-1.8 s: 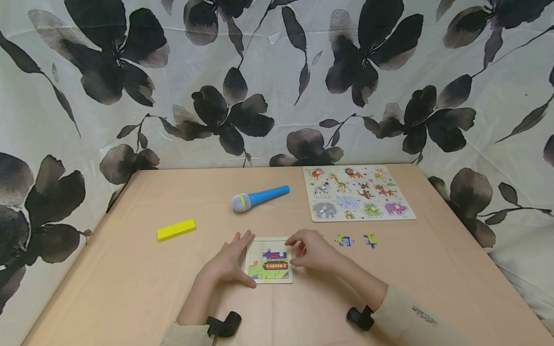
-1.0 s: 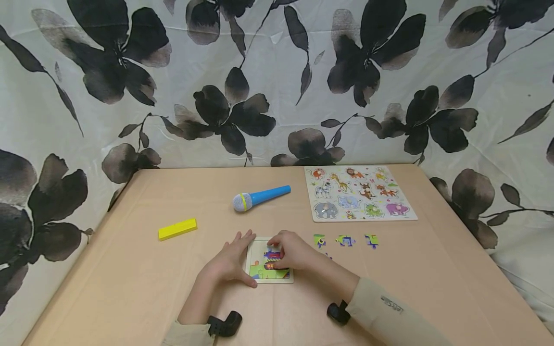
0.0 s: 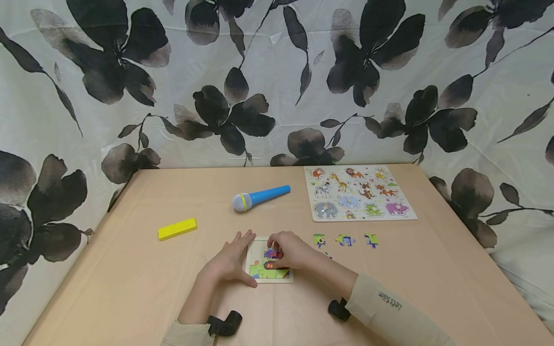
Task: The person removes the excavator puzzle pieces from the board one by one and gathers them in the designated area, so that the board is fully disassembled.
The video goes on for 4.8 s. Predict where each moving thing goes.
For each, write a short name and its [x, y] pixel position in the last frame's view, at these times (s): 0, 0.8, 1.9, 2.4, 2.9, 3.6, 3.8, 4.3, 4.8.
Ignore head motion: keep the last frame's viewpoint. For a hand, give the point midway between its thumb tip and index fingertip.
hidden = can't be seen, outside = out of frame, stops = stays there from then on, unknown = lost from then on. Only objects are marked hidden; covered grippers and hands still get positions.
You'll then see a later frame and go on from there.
purple and red center jigsaw piece: [271, 255] [282, 255] [350, 256] stops
right hand: [267, 260] [283, 258] [350, 260] [349, 261] [337, 258] [290, 257] [281, 260] [277, 262] [276, 263]

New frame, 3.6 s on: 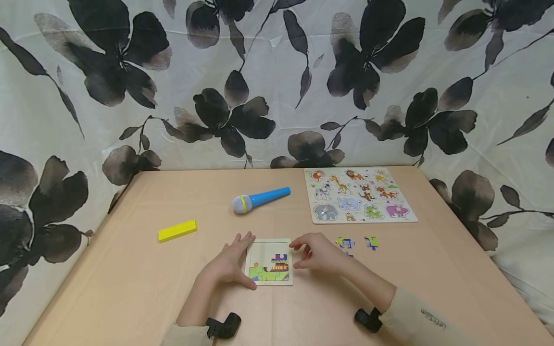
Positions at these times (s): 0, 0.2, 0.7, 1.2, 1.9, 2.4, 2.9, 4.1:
purple striped edge jigsaw piece: [280, 259] [280, 259] [280, 259] [280, 260] [288, 258] [316, 256] [346, 251] [377, 260]
right hand: [290, 259] [281, 262] [277, 264] [276, 265] [287, 261] [315, 259] [346, 254] [377, 264]

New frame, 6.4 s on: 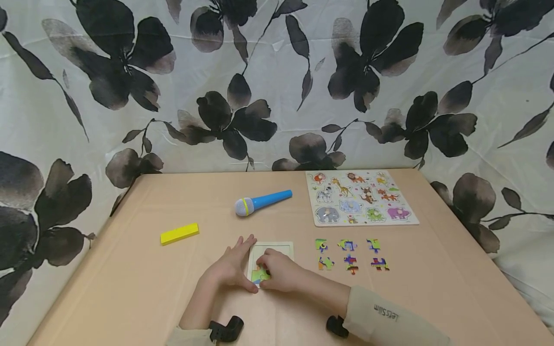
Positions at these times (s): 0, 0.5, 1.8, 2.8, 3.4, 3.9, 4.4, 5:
green corner jigsaw piece with blue patch: [258, 276] [258, 275] [285, 276] [329, 289] stops
right hand: [257, 278] [257, 280] [283, 279] [328, 292] [325, 294] [316, 285] [291, 279] [271, 280]

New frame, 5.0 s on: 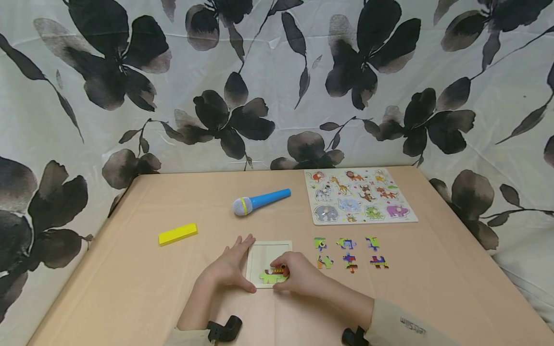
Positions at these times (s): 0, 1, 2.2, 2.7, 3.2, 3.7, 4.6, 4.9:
green edge jigsaw piece with track pattern: [269, 277] [270, 276] [270, 276] [284, 275] [323, 280] [352, 285] [356, 288] [357, 290]
right hand: [270, 279] [269, 282] [271, 277] [286, 275] [325, 280] [355, 285] [357, 287] [347, 283]

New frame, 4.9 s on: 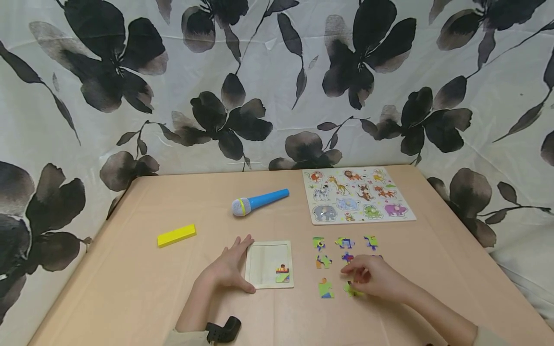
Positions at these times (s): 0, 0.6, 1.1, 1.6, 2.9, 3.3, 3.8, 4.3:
green corner jigsaw piece with orange track: [282, 275] [282, 275] [282, 275] [282, 274] [300, 271] [326, 267] [362, 272] [384, 284]
right hand: [345, 283] [306, 277] [282, 274] [280, 280] [296, 275] [325, 271] [359, 274] [381, 286]

